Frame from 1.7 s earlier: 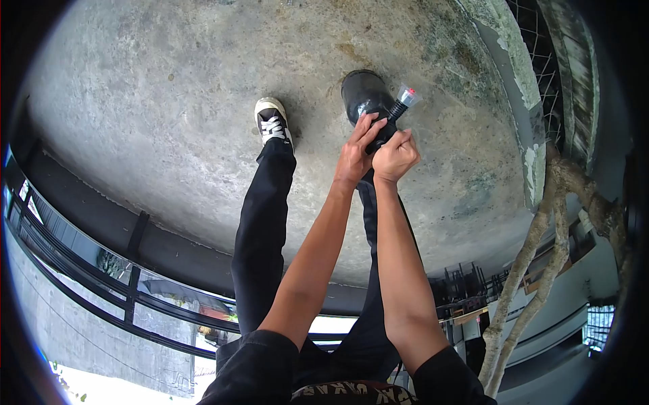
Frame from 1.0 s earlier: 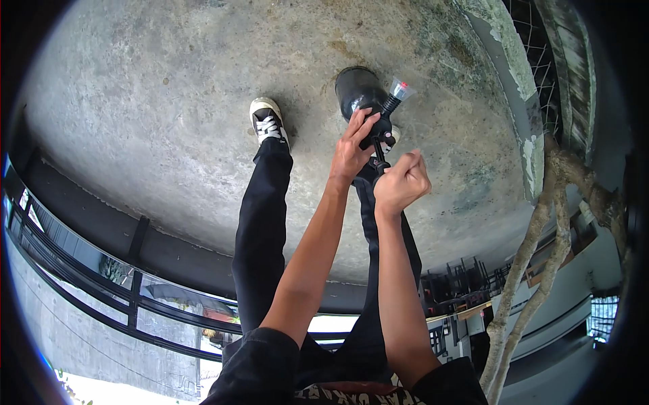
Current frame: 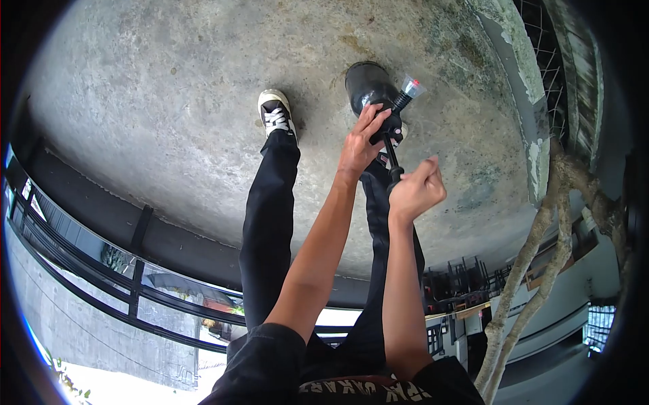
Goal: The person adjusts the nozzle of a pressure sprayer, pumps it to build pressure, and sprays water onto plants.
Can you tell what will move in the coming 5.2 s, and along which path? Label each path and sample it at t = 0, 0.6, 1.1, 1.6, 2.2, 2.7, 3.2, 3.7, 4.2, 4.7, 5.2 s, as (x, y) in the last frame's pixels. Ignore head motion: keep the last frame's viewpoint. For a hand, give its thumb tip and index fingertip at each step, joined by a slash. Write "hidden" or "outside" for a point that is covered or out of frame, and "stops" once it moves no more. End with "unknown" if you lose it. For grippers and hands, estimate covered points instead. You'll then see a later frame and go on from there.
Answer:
black pump pressure sprayer: (376, 102) (377, 100) (378, 101) (380, 100) (382, 101) (380, 104) (380, 108) (490, 290) hidden hidden hidden
left hand: (387, 144)/(388, 113) (383, 139)/(388, 110) (385, 139)/(388, 111) (392, 139)/(390, 109) (383, 142)/(389, 112) (384, 142)/(391, 112) (272, 182)/(267, 157) (251, 290)/(251, 277) (247, 351)/(242, 334) (230, 340)/(228, 325) unknown
right hand: (431, 160)/(410, 175) (413, 127)/(399, 138) (414, 125)/(402, 138) (428, 151)/(407, 164) (416, 131)/(401, 143) (416, 127)/(402, 139) (351, 148)/(364, 139) (462, 328)/(457, 314) unknown

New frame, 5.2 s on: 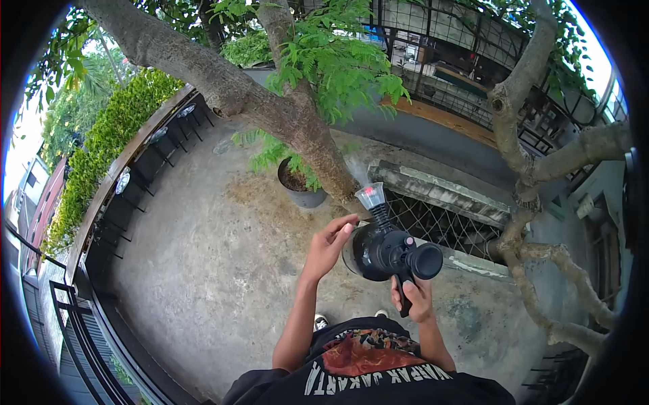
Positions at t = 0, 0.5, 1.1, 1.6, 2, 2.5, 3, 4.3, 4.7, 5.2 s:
black pump pressure sprayer: (383, 252) (377, 225) (354, 172) (373, 177) (359, 168) (352, 161) (353, 158) (358, 156) (341, 153) (348, 149)
left hand: (349, 225)/(355, 217) (300, 274)/(301, 270) (289, 215)/(292, 209) (362, 143)/(358, 138) (351, 136)/(345, 135) (347, 131)/(344, 130) (350, 130)/(343, 127) (354, 123)/(349, 128) (321, 129)/(319, 128) (303, 145)/(300, 145)
right hand: (408, 281)/(394, 286) (404, 247)/(390, 257) (386, 201)/(373, 210) (381, 212)/(384, 209) (365, 201)/(364, 192) (350, 187)/(354, 189) (347, 185)/(351, 188) (372, 165)/(362, 180) (357, 162)/(350, 179) (371, 157)/(360, 172)

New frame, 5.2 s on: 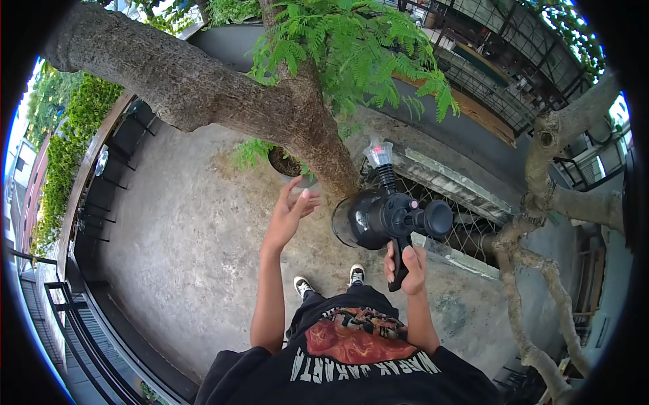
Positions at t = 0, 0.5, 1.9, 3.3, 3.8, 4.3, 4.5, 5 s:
black pump pressure sprayer: (377, 217) (416, 168) hidden hidden (542, 125) (505, 314) (489, 376) outside
left hand: (306, 191)/(301, 179) (284, 316)/(283, 318) (280, 294)/(281, 293) unknown
right hand: (411, 248)/(390, 254) (461, 191)/(435, 201) unknown

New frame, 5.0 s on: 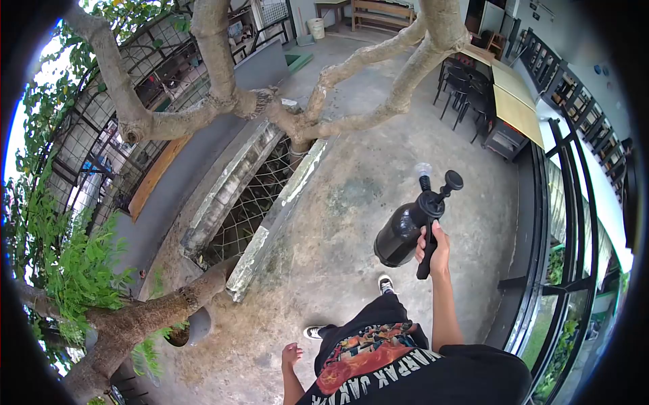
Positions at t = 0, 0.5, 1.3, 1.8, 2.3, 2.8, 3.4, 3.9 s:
black pump pressure sprayer: (408, 226) (466, 179) (402, 180) (349, 140) (326, 128) (306, 124) (297, 251) (275, 380)
left hand: (296, 343)/(297, 343) (367, 333)/(365, 333) (405, 335)/(406, 335) (372, 288)/(372, 290) (298, 272)/(300, 274) (323, 258)/(327, 260) (373, 302)/(375, 301) (385, 354)/(387, 350)
right hand: (437, 222)/(422, 234) (481, 175)/(474, 189) (415, 156)/(412, 170) (353, 115)/(353, 125) (333, 105)/(332, 114) (307, 102)/(309, 114) (296, 253)/(302, 245) (273, 379)/(278, 370)

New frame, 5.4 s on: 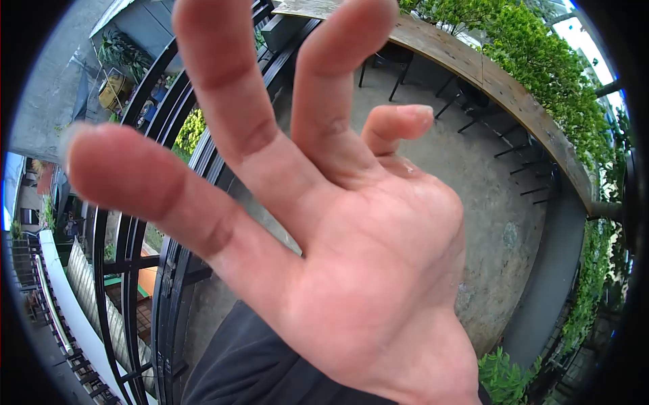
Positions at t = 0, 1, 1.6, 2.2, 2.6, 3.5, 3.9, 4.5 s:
black pump pressure sprayer: hidden (467, 97) (532, 170) (561, 213) (588, 234) (605, 264) (610, 261) (599, 253)
left hand: (533, 338)/(37, 194) (340, 72)/(337, 73) (440, 102)/(436, 101) (487, 136)/(484, 136) (542, 170)/(539, 170) (559, 208)/(556, 208) (591, 238)/(588, 238) (592, 245)/(586, 248)
right hand: (416, 249)/(404, 261) (492, 119)/(480, 109) (540, 188)/(530, 178) (567, 228)/(560, 219) (590, 245)/(586, 238) (605, 270)/(604, 265) (611, 263)/(608, 258) (613, 250)/(609, 248)

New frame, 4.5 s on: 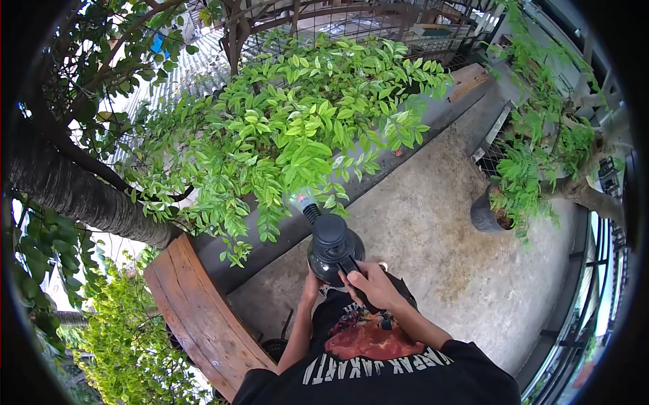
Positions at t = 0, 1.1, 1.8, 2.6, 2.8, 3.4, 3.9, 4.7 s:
black pump pressure sprayer: (335, 250) (380, 252) (382, 225) (389, 208) (404, 198) (452, 172) (455, 172) (463, 182)
right hand: (349, 271)/(344, 281) (370, 268)/(363, 283) (390, 238)/(388, 258) (413, 209)/(406, 229) (425, 196)/(419, 215) (458, 163)/(456, 181) (471, 169)/(464, 187) (477, 181)/(471, 196)

